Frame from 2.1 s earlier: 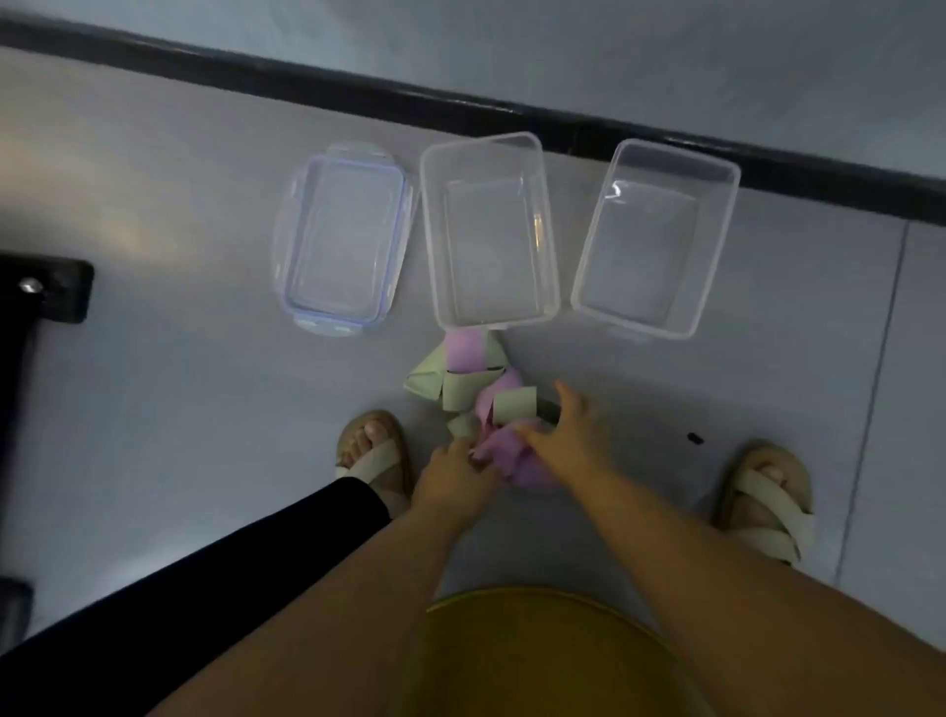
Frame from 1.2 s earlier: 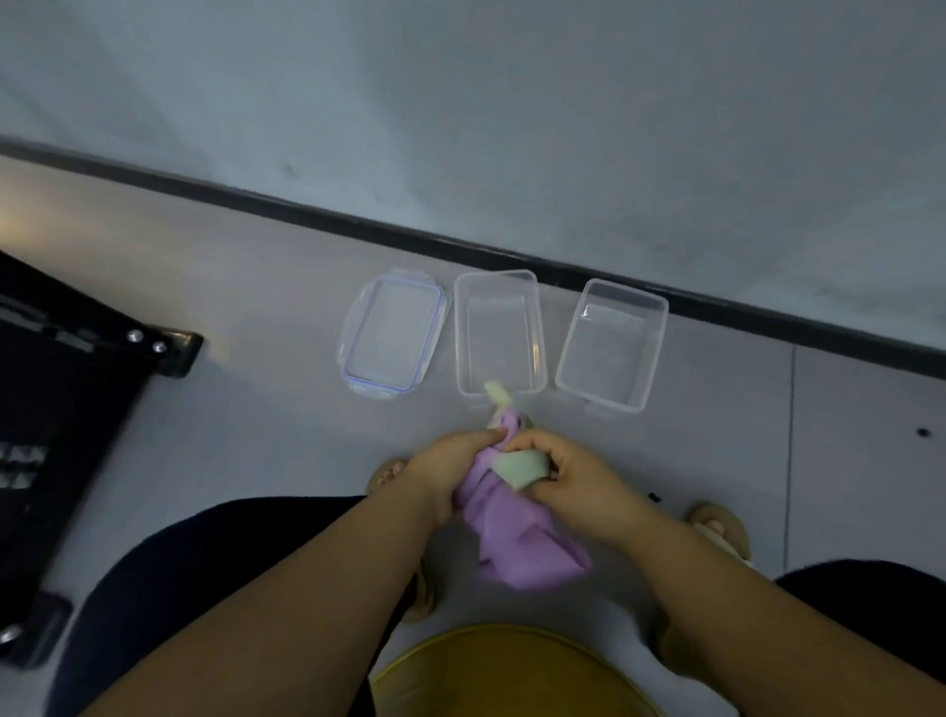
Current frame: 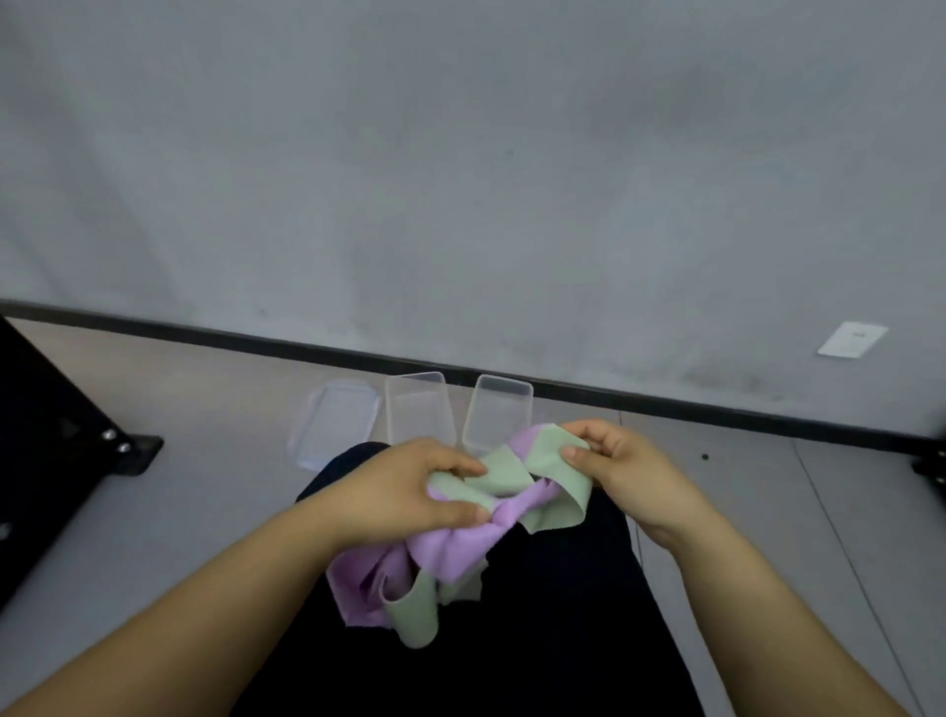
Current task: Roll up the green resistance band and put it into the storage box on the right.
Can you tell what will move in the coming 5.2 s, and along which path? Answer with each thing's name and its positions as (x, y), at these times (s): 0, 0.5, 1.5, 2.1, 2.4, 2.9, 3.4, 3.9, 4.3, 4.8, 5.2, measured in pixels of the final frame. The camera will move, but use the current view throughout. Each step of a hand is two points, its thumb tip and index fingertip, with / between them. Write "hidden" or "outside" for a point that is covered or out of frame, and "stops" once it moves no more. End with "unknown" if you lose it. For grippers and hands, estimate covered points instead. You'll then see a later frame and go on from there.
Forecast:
green resistance band: (535, 476) (556, 489) (547, 492) (543, 491) (532, 492) (557, 479) (508, 492) (637, 432) (639, 522) (574, 384) (479, 398)
bunch of purple and green bands: (429, 559) (478, 592) (472, 576) (462, 570) (463, 571) (460, 567) (465, 588) (477, 579) (469, 577) (435, 398) (443, 464)
left hand: (491, 518)/(494, 474) (541, 470)/(543, 459) (493, 429)/(492, 471) (481, 413)/(489, 443) (486, 416)/(497, 444) (448, 422)/(463, 435) (485, 428)/(500, 452) (546, 593)/(541, 502) (495, 546)/(488, 532) (439, 370)/(417, 359) (446, 429)/(423, 415)
right hand: (559, 448)/(541, 443) (574, 470)/(561, 460) (571, 473)/(573, 479) (614, 444)/(609, 442) (551, 479)/(551, 474) (656, 442)/(641, 427) (518, 527)/(514, 464) (608, 351)/(613, 367) (586, 457)/(583, 436) (522, 316)/(519, 307) (483, 377)/(477, 374)

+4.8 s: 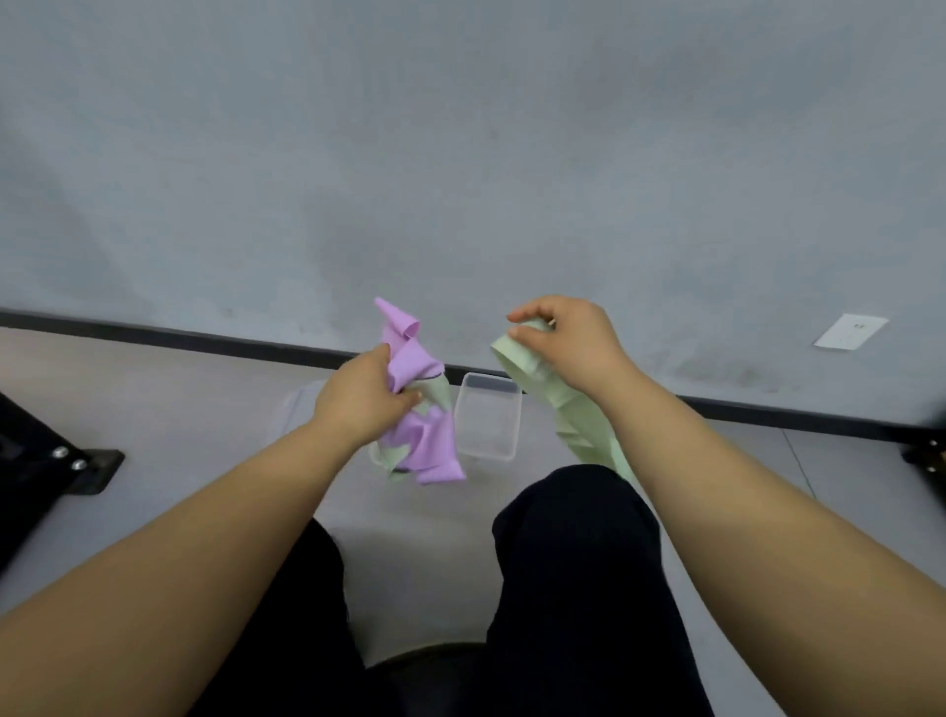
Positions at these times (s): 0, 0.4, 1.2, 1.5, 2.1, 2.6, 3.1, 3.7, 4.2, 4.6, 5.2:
green resistance band: (569, 402) (462, 411) (458, 403) (469, 352) (448, 350) (449, 344) (444, 365) (456, 342) (442, 333) (452, 330) (451, 331)
bunch of purple and green bands: (417, 407) (428, 472) (421, 539) stops
left hand: (417, 390)/(392, 378) (428, 448)/(403, 432) (469, 387)/(477, 346) (455, 278)/(449, 282) (405, 343)/(402, 348) (376, 333)/(383, 349) (384, 370)/(391, 376) (456, 333)/(461, 320) (441, 314)/(449, 313) stops
right hand: (510, 328)/(507, 318) (467, 392)/(461, 387) (464, 338)/(453, 332) (468, 302)/(462, 294) (467, 290)/(466, 305) (514, 307)/(512, 308) (493, 306)/(485, 313) (460, 317)/(455, 329) (437, 319)/(441, 315) (460, 314)/(455, 316) (456, 314)/(453, 313)

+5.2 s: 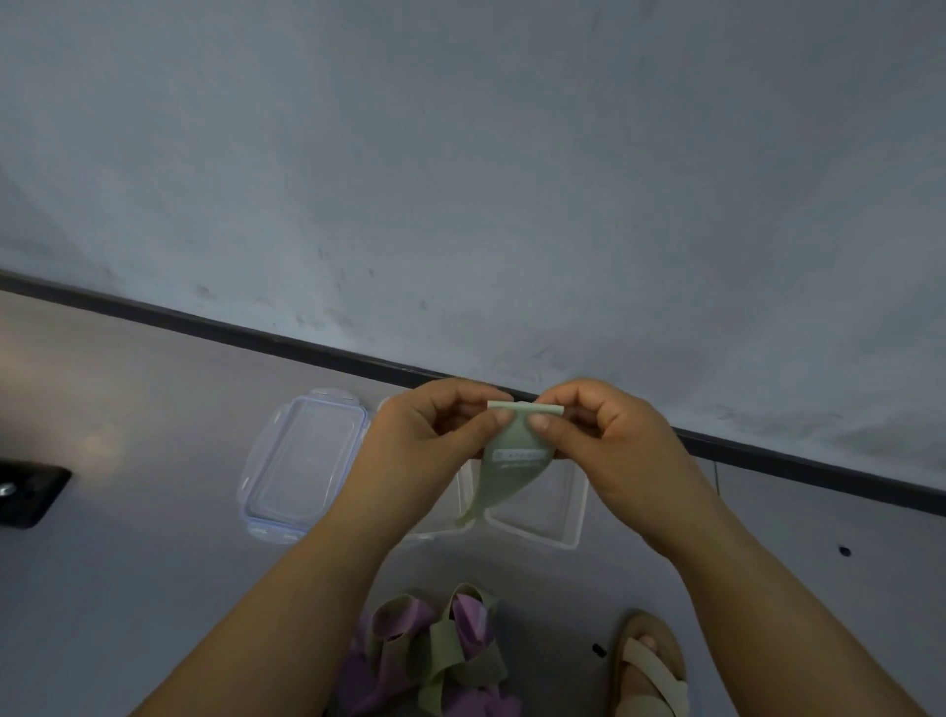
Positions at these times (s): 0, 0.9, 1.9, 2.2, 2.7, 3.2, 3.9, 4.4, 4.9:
green resistance band: (516, 451) (518, 450) (516, 454) (514, 468) (501, 448) (515, 462) (514, 456) (488, 487) (499, 526)
left hand: (503, 411)/(512, 400) (508, 423)/(512, 397) (506, 419)/(514, 401) (522, 425)/(522, 409) (511, 419)/(509, 395) (518, 420)/(523, 399) (511, 426)/(513, 383) (513, 474)/(518, 463) (522, 521)/(538, 517)
right hand: (530, 412)/(525, 412) (538, 411)/(514, 415) (529, 412)/(521, 399) (519, 424)/(519, 403) (521, 405)/(512, 399) (525, 422)/(526, 398) (524, 414)/(517, 397) (513, 526)/(482, 417) (515, 582)/(478, 469)

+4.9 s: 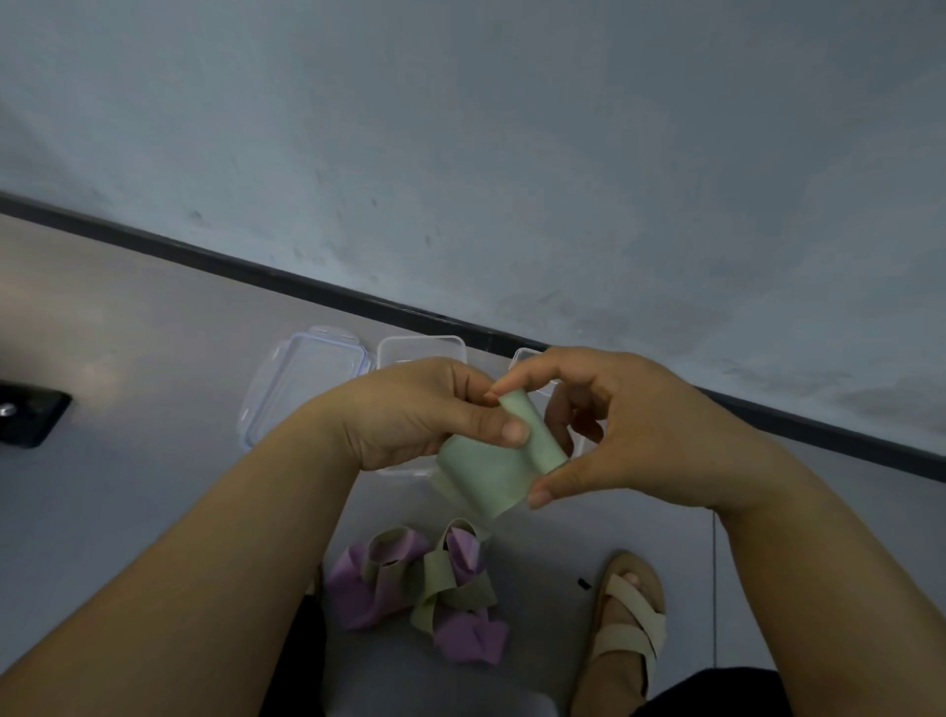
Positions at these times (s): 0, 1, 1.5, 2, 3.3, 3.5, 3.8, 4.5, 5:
green resistance band: (503, 451) (496, 396) (520, 389) (507, 373) (481, 468) (505, 448) (518, 430) (508, 438) (516, 441)
left hand: (527, 444)/(542, 445) (526, 376)/(532, 370) (523, 357)/(532, 334) (515, 360)/(514, 327) (517, 473)/(529, 450) (521, 489)/(543, 462) (527, 427)/(553, 429) (562, 421)/(547, 424) (554, 426)/(543, 433)
right hand: (515, 506)/(483, 392) (547, 363)/(517, 339) (531, 346)/(529, 338) (539, 334)/(528, 326) (510, 516)/(470, 389) (516, 501)/(484, 388) (540, 485)/(508, 358) (524, 473)/(501, 384) (526, 486)/(508, 403)

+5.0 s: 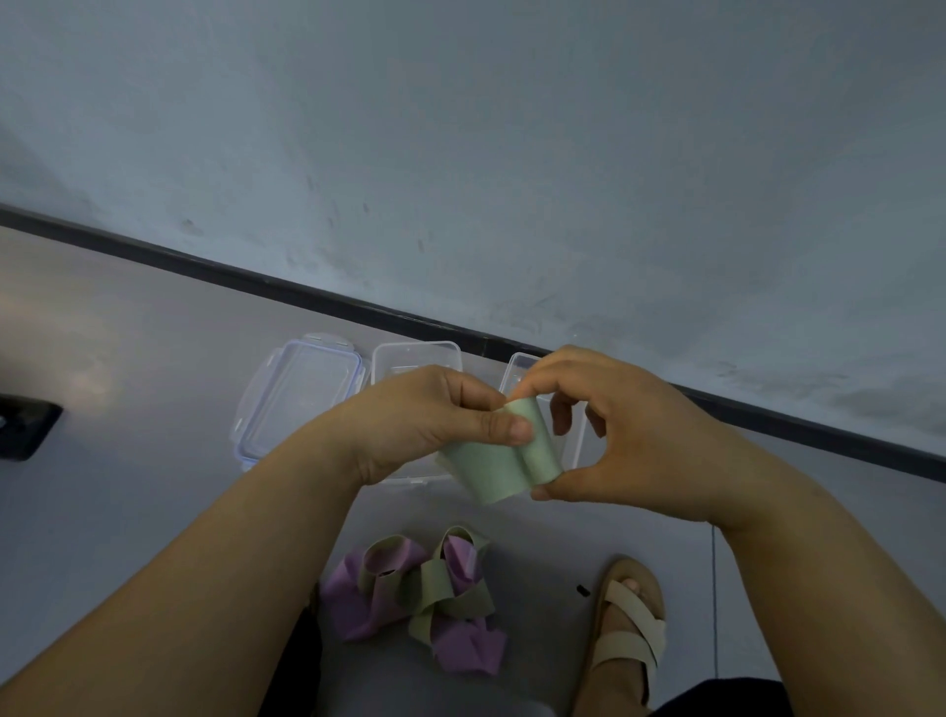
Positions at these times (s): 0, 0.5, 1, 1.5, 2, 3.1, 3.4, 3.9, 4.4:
green resistance band: (508, 452) (496, 388) (494, 384) (509, 398) (509, 385) (513, 384) (500, 386) (490, 454) (495, 451)
left hand: (547, 437)/(537, 442) (510, 360)/(526, 360) (514, 344)/(521, 333) (511, 359)/(521, 338) (511, 374)/(516, 333) (510, 367)/(518, 323) (509, 367)/(515, 350) (512, 441)/(524, 442) (513, 463)/(525, 447)
right hand: (519, 498)/(500, 414) (557, 336)/(514, 359) (538, 331)/(523, 345) (524, 360)/(526, 335) (538, 339)/(519, 343) (540, 354)/(520, 341) (504, 382)/(517, 344) (497, 520)/(464, 393) (521, 507)/(491, 381)

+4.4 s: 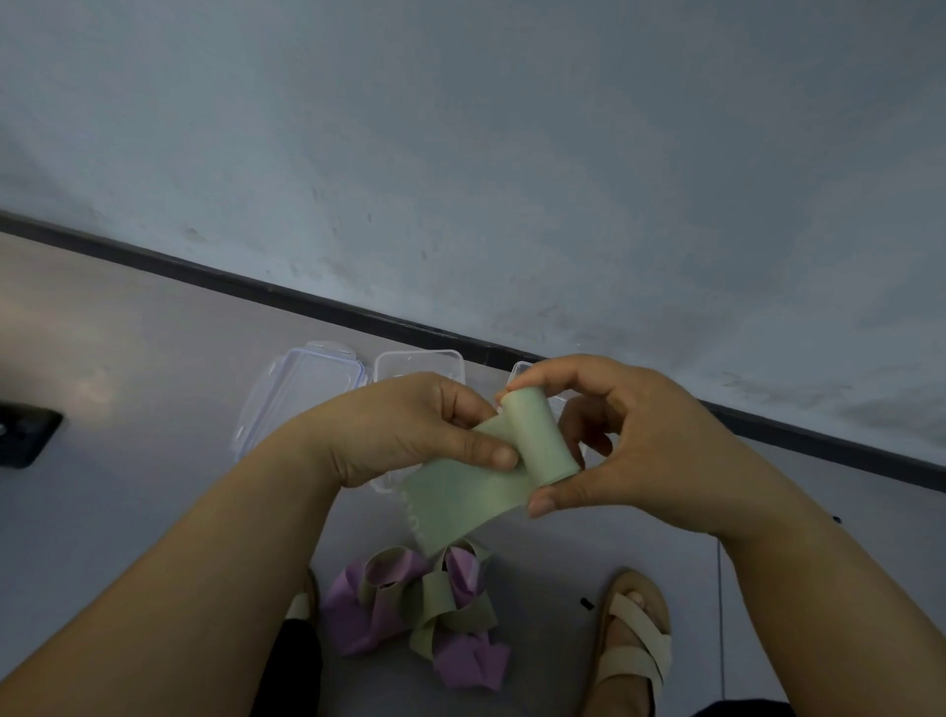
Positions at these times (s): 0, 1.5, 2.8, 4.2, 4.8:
green resistance band: (503, 466) (512, 454) (504, 456) (521, 397) (525, 397)
left hand: (522, 478)/(532, 461) (538, 413)/(535, 423) (545, 423)/(543, 431) (523, 371)/(534, 351) (519, 376)/(523, 349)
right hand: (530, 524)/(499, 394) (536, 502)/(520, 400) (520, 506)/(501, 398) (557, 343)/(538, 366) (533, 366)/(536, 340)

